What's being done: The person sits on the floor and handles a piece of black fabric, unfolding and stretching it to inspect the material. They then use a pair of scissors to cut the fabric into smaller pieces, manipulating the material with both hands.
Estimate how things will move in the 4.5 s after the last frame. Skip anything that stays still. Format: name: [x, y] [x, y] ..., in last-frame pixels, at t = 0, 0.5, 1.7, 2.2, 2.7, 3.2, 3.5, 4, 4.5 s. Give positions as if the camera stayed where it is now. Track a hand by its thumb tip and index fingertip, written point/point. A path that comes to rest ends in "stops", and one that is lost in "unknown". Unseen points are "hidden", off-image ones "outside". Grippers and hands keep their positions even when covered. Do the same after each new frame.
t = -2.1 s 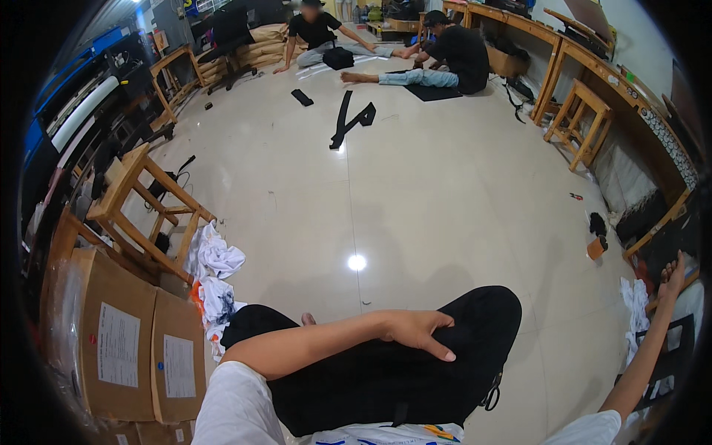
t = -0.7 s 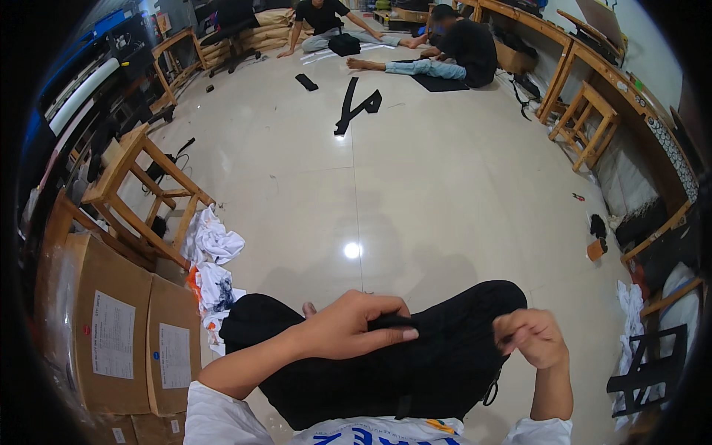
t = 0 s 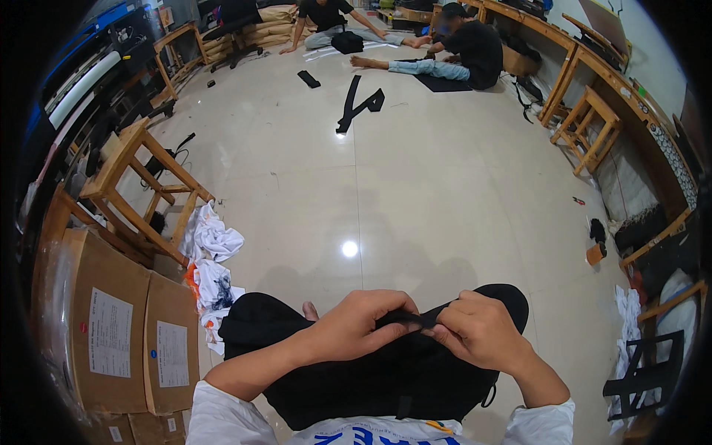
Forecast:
black fabric strip: [409, 322] [406, 315] [377, 312] [372, 307] [373, 302] [357, 312] [367, 330] [359, 328] [349, 321]
left hand: [414, 333]/[410, 319] [395, 339]/[379, 323] [345, 324]/[329, 304] [336, 335]/[311, 318] [333, 336]/[308, 311] [292, 340]/[270, 328] [301, 354]/[285, 337] [289, 336]/[280, 316] [261, 341]/[253, 311]
right hand: [433, 326]/[450, 324] [446, 307]/[474, 327] [451, 300]/[495, 316] [458, 294]/[501, 312] [469, 281]/[506, 299] [512, 286]/[537, 302] [564, 288]/[579, 306] [560, 269]/[573, 291] [587, 256]/[592, 266]

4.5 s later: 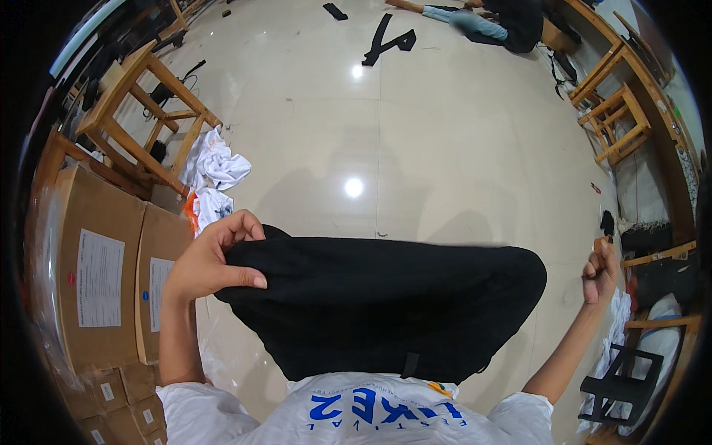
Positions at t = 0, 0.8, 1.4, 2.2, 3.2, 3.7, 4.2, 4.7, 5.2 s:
black fabric strip: [373, 265] [373, 279] [422, 269] [440, 274] [419, 227] [421, 228] [401, 227] [413, 238] [404, 238]
tuft of black thread: hidden [579, 247] [589, 251] [609, 259] [579, 238] [513, 221] [461, 232] [477, 247] hidden
left hand: [268, 284]/[261, 247] [319, 314]/[315, 282] [449, 304]/[435, 285] [453, 289]/[443, 274] [430, 224]/[429, 223] [435, 224]/[435, 224] [427, 246]/[423, 233] [429, 253]/[425, 245] [418, 257]/[413, 243]
right hand: [607, 245]/[609, 256] [609, 231]/[604, 232] [585, 315]/[616, 313] [634, 268]/[620, 271] [606, 257]/[580, 278] [512, 211]/[496, 189] [461, 254]/[463, 259] [543, 185]/[530, 215] [433, 251]/[462, 260]

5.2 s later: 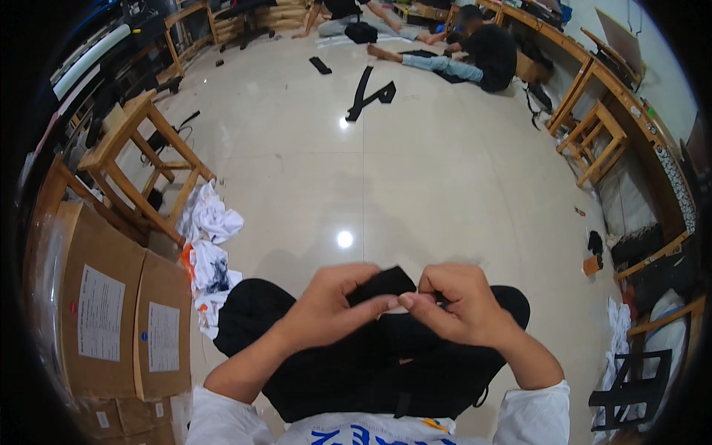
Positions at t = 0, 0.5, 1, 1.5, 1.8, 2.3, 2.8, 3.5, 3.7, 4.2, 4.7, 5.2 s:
black fabric strip: [382, 287] [401, 279] [400, 289] [386, 306] [378, 305] [366, 321] [367, 292] [389, 303] [376, 294] [381, 318] stops
left hand: [396, 303]/[391, 291] [389, 298]/[383, 281] [385, 323]/[372, 303] [328, 346]/[304, 327] [303, 335]/[292, 306] [303, 358]/[285, 325] [289, 314]/[274, 303] [295, 336]/[280, 316] [275, 339]/[261, 320] [221, 338]/[201, 323] [186, 322]/[184, 302] [219, 353]/[215, 326]
right hand: [407, 296]/[436, 302] [432, 270]/[475, 291] [458, 260]/[498, 285] [516, 263]/[546, 285] [505, 270]/[542, 292] [504, 256]/[541, 280] [508, 240]/[542, 270] [524, 226]/[549, 253] [553, 226]/[574, 253] [621, 223]/[626, 251] [629, 244]/[631, 272] [604, 236]/[612, 261]

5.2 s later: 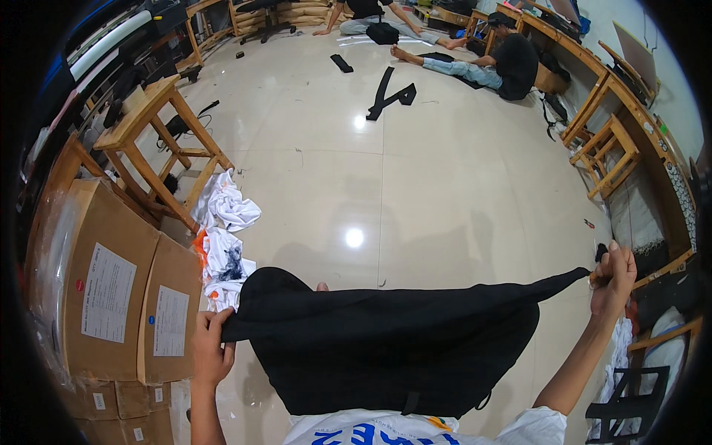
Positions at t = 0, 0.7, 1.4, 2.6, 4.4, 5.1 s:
black fabric strip: [400, 311] [381, 321] [304, 293] [349, 335] [415, 328] [387, 319]
left hand: [230, 340]/[228, 313] [165, 308]/[175, 298] [85, 179]/[94, 177] [382, 388]/[380, 360] [425, 344]/[417, 323] [338, 353]/[317, 337]
right hand: [613, 245]/[619, 271] [616, 242]/[621, 266] [619, 311]/[621, 322] [583, 327]/[587, 323] [440, 336]/[451, 340] [461, 305]/[493, 323]

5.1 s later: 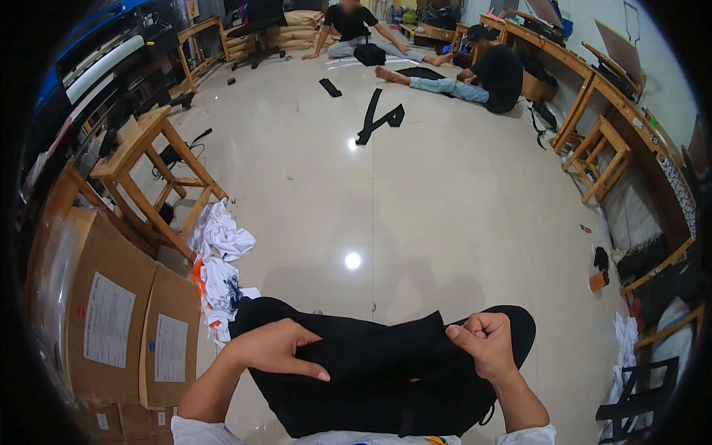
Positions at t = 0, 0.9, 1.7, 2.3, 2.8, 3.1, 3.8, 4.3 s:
black fabric strip: [378, 345] [378, 330] [372, 335] [369, 325] [352, 322] [349, 323] [367, 300] [325, 293]
tuft of black thread: hidden [570, 312] [561, 297] [579, 284] [592, 291] [602, 292] [630, 303] hidden
left hand: [331, 379]/[312, 364] [267, 373]/[258, 357] [233, 367]/[212, 363] [210, 353]/[202, 344] [146, 322]/[123, 292] [134, 289]/[120, 272] [127, 245]/[114, 239] [78, 190]/[86, 181]
right hand: [451, 328]/[486, 343] [582, 272]/[594, 292] [573, 256]/[587, 286] [598, 240]/[609, 272] [611, 244]/[617, 265] [620, 253]/[625, 271] [645, 272]/[645, 282] [640, 297]/[639, 301]

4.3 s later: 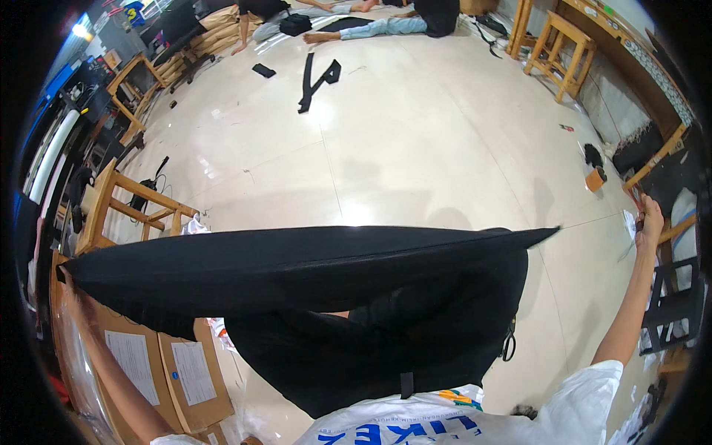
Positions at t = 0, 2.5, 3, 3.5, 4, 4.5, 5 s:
black fabric strip: [311, 267] hidden hidden hidden [336, 242] [366, 287] [367, 277]
tuft of black thread: hidden [486, 421] [554, 423] [555, 410] [555, 390] hidden hidden
right hand: [645, 192]/[644, 196] [478, 408]/[474, 412] [562, 416]/[560, 415] [529, 383]/[528, 375] [576, 348]/[577, 346] [371, 295]/[376, 284] [375, 257]/[381, 266]

